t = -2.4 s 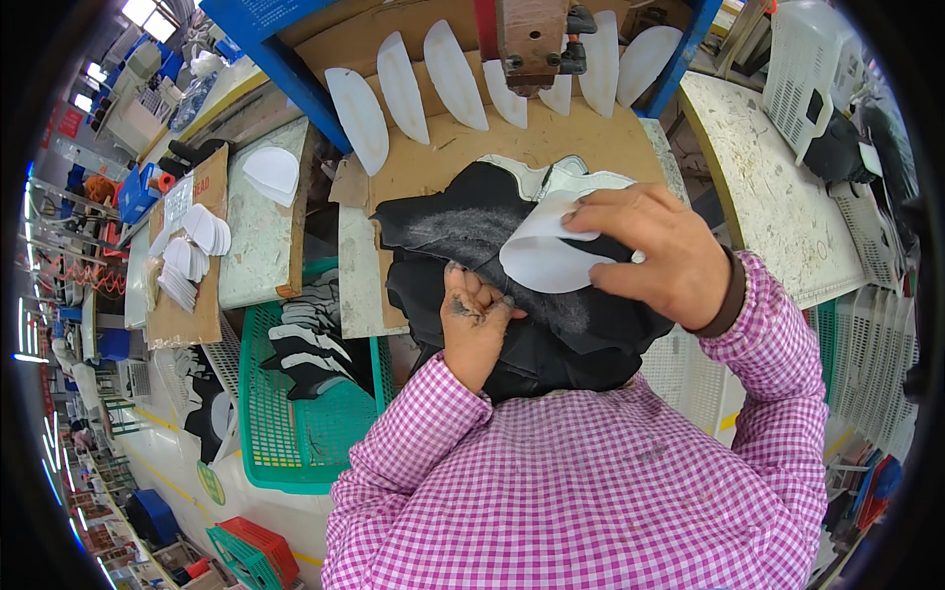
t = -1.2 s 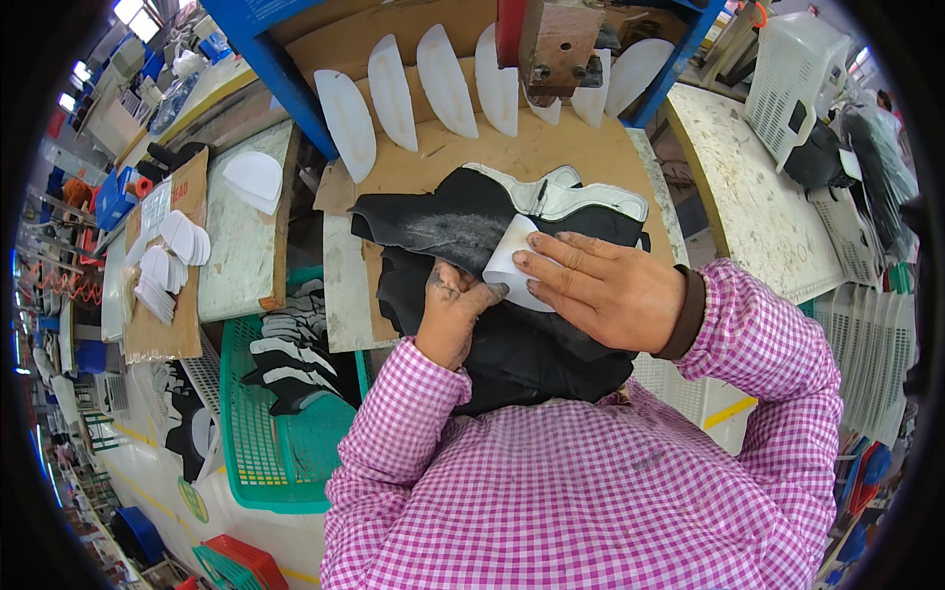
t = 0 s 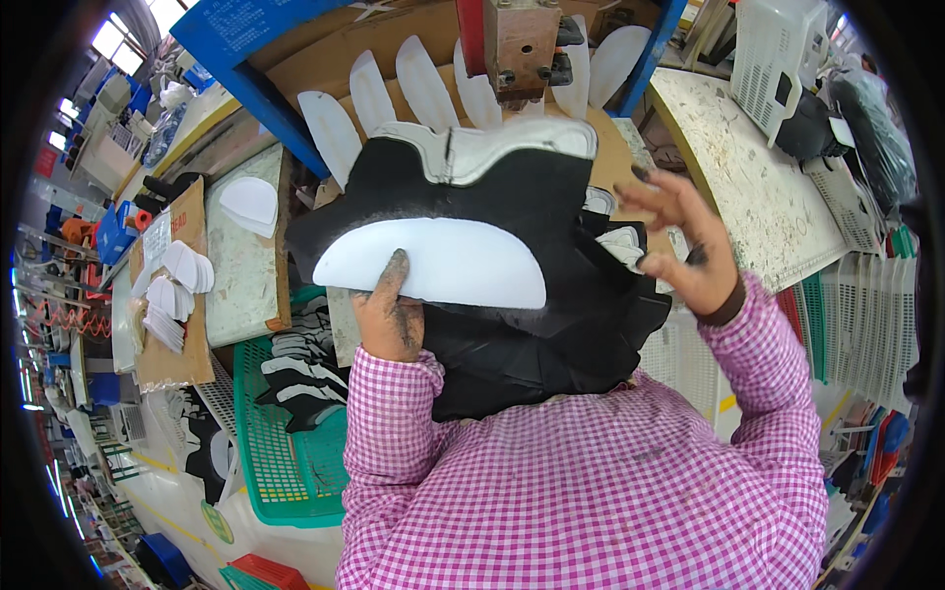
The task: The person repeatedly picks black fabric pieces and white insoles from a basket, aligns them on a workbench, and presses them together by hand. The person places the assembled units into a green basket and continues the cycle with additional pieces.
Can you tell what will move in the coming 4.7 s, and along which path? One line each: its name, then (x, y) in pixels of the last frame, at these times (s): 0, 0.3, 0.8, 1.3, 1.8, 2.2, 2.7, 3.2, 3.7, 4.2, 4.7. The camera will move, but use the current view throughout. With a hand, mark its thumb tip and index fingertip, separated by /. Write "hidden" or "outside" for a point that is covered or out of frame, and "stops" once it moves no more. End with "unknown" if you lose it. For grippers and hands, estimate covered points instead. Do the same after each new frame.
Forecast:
black fabric shoe upper with white trim: (443, 209) (494, 235) (493, 250) (477, 260) (471, 253) (422, 274) (271, 259) (292, 269) (279, 335) (285, 305) (258, 465)
white half-moon insole piece: (431, 263) (470, 279) (490, 294) (482, 300) (456, 307) (432, 313) (314, 285) (346, 289) (344, 298) (342, 308) hidden
left hand: (407, 256)/(388, 236) (436, 278)/(411, 248) (450, 306)/(449, 303) (453, 311)/(443, 296) (480, 323)/(478, 271) (373, 329)/(346, 310) (264, 351)/(257, 334) (309, 340)/(299, 316) (357, 322)/(312, 303) (320, 414)/(320, 401) (264, 496)/(265, 487)
right hand: (624, 265)/(642, 159) (598, 281)/(606, 203) (584, 280)/(582, 222) (524, 339)/(501, 297) (508, 340)/(486, 305) (513, 354)/(488, 328) (355, 295)/(343, 250) (360, 270)/(359, 245) (353, 313)/(316, 277) (355, 283)/(337, 263) (356, 417)/(297, 421)

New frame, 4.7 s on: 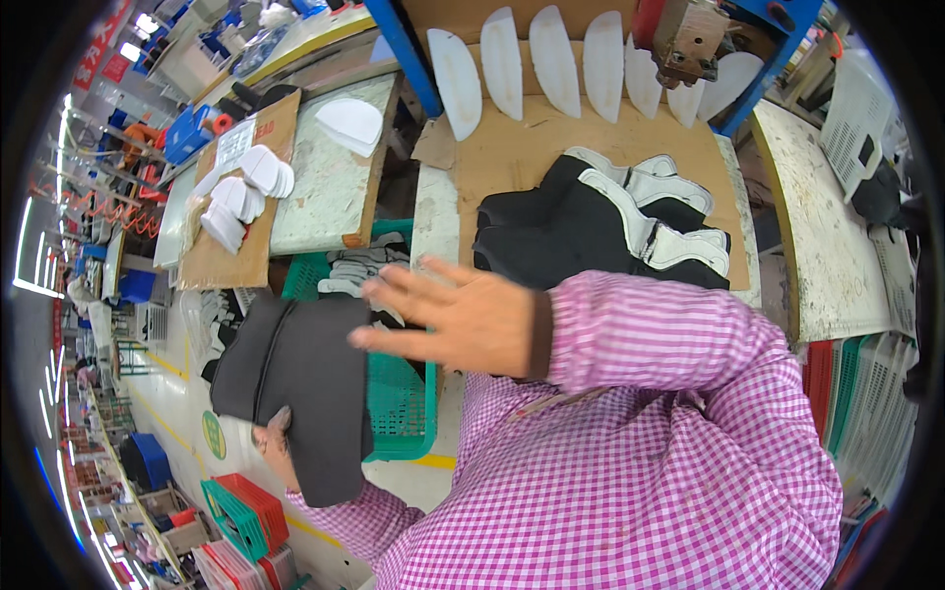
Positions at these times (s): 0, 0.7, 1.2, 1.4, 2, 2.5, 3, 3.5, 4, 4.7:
black fabric shoe upper with white trim: (295, 376) (358, 325) (361, 344) stops
black fabric shoe upper with white trim: (583, 248) (610, 292) (591, 220) (574, 170) (557, 97) (711, 167) (672, 130) (662, 149) (548, 104) (611, 121)
left hand: (290, 410)/(293, 402) (374, 329)/(363, 315) (506, 265)/(511, 234) (492, 202)/(508, 184) (419, 137)/(430, 123) (580, 141)/(586, 131) (539, 131)/(536, 123) (538, 154)/(521, 127) (410, 139)/(407, 122) (475, 122)/(470, 107)
right hand: (433, 340)/(372, 327) (671, 293)/(682, 262) (680, 194)/(683, 142) (712, 202)/(695, 180) (684, 115)/(675, 109) (800, 225)/(797, 212) (774, 176)/(772, 165) (768, 187)/(767, 177) (694, 118)/(691, 110) (741, 157)/(738, 144)

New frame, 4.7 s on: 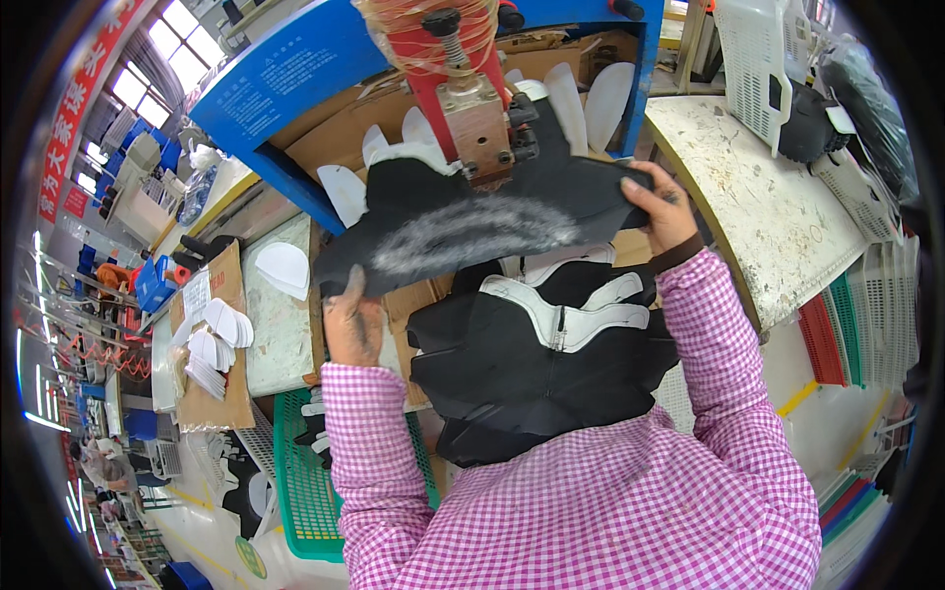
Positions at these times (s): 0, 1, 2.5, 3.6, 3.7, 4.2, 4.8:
black fabric shoe upper with white trim: (480, 218) (504, 323) (504, 323) (495, 330) (492, 339) (477, 330) (469, 326)
white half-moon insole piece: (608, 102) (622, 99) (409, 393) (554, 330) (548, 354) (488, 356) (447, 367)
left hand: (363, 266)/(359, 248) (367, 393)/(382, 381) (378, 337)/(391, 308) (460, 379)/(467, 366) (463, 374)/(460, 358) (498, 381)/(467, 352) (498, 377)/(473, 346)
right hand: (631, 186)/(627, 171) (606, 146)/(609, 149) (555, 389)/(546, 381) (613, 324)/(617, 312) (606, 346)/(609, 334) (577, 357)/(570, 347) (534, 374)/(528, 363)

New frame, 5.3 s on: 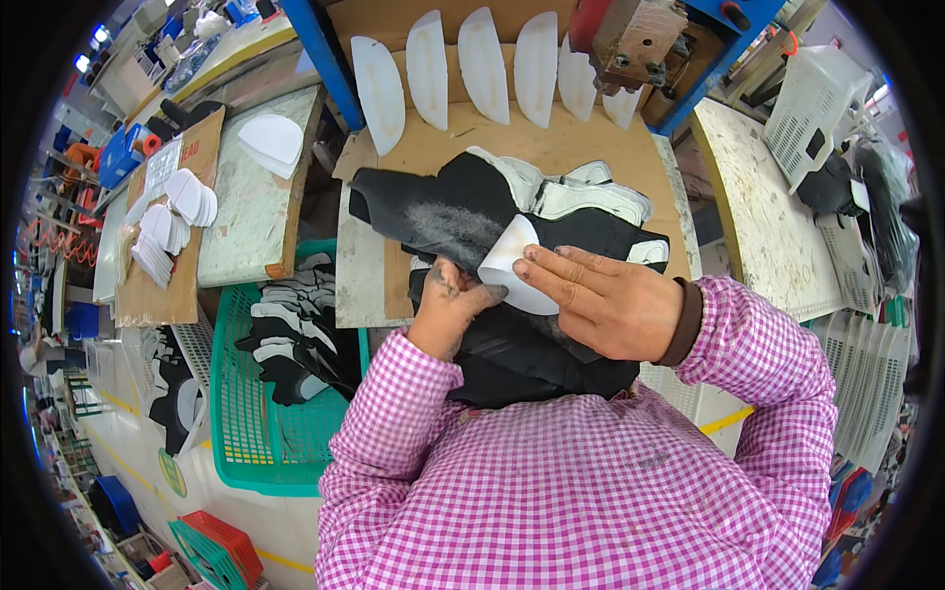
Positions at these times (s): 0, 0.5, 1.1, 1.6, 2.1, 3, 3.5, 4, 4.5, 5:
black fabric shoe upper with white trim: (480, 229) (462, 212) (458, 193) (475, 197) (477, 251) (494, 300) (324, 207) (366, 221) (353, 290) (269, 427)
white half-moon insole piece: (514, 265) (500, 260) (464, 248) (459, 251) (493, 295) (412, 272) (351, 256) (406, 252) (322, 339) (279, 390)
left hand: (500, 291)/(487, 242) (511, 275)/(504, 239) (452, 241)/(443, 222) (426, 238)/(416, 218) (454, 286)/(442, 270) (480, 314)/(467, 285) (275, 309)/(261, 291) (387, 319)/(364, 287) (417, 323)/(393, 293) (221, 485)/(219, 411)
right hand: (577, 318)/(581, 301) (543, 302)/(541, 281) (589, 277)/(543, 241) (590, 275)/(608, 194) (596, 311)/(593, 252) (510, 330)/(490, 297) (495, 344)/(464, 264) (432, 235)/(422, 210) (414, 288)/(381, 236) (350, 330)/(283, 349)

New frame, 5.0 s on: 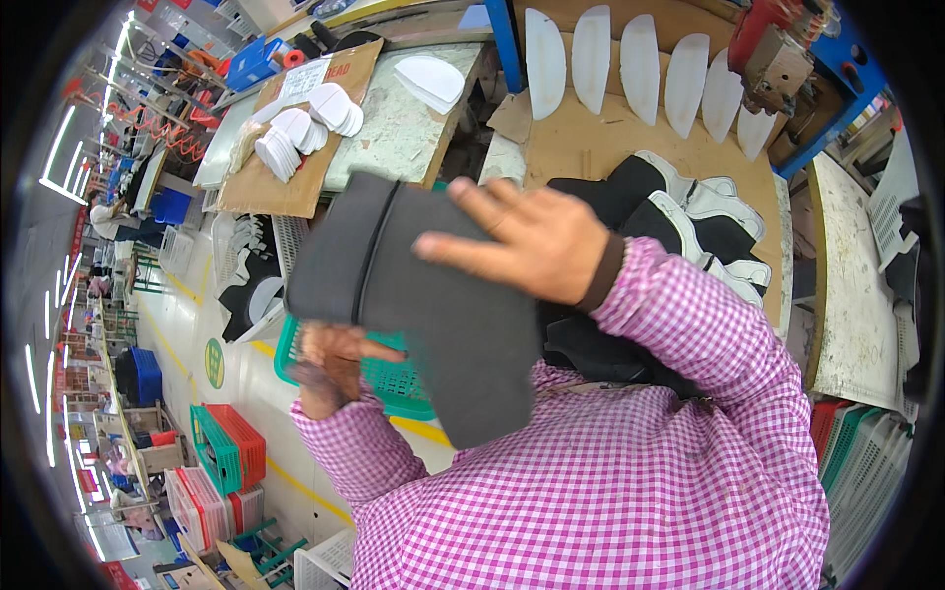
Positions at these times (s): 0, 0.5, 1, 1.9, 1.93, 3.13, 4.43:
black fabric shoe upper with white trim: (406, 288) (320, 310) (383, 284) (397, 286) stops
white half-moon insole piece: (375, 301) (331, 329) hidden hidden hidden hidden hidden
black fabric shoe upper with white trim: (628, 280) (628, 280) (628, 280) (670, 268) (670, 267) (665, 159) (732, 181)
left hand: (302, 349)/(328, 283) (372, 317)/(345, 299) (400, 288)/(390, 270) (631, 321)/(653, 290) (634, 310)/(650, 277) (532, 128)/(543, 120) (620, 146)/(604, 124)
right hand: (496, 243)/(433, 234) (629, 220)/(611, 167) (657, 252)/(679, 212) (709, 180)/(734, 152) (710, 180)/(732, 150) (786, 222)/(783, 210) (818, 248)/(818, 238)

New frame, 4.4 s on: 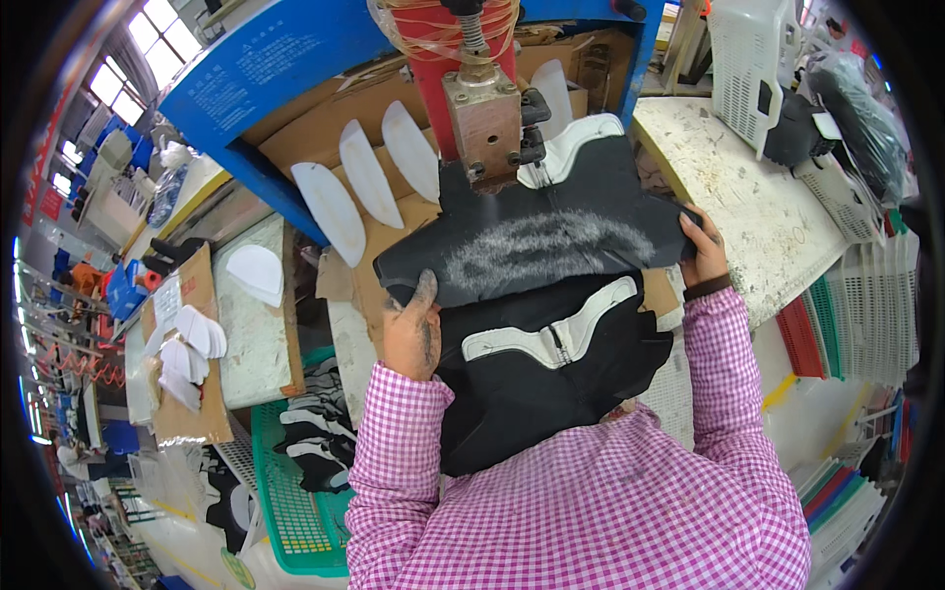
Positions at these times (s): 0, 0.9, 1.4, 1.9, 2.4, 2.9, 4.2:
black fabric shoe upper with white trim: (543, 229) (558, 201) (501, 256) (518, 351) (518, 351) (518, 351) (505, 357)
white half-moon insole piece: (552, 94) (552, 94) (552, 94) (552, 94) (594, 128) (547, 326) (550, 367)
left hand: (414, 278)/(395, 259) (404, 244)/(398, 227) (359, 306)/(353, 283) (355, 385)/(373, 376) (342, 354)/(350, 335) (478, 285)/(481, 263) (466, 407)/(475, 399)
right hand: (675, 213)/(672, 199) (700, 206)/(698, 191) (668, 256)/(667, 236) (579, 175)/(582, 165) (625, 179)/(626, 176) (639, 368)/(634, 358) (617, 327)/(613, 317)

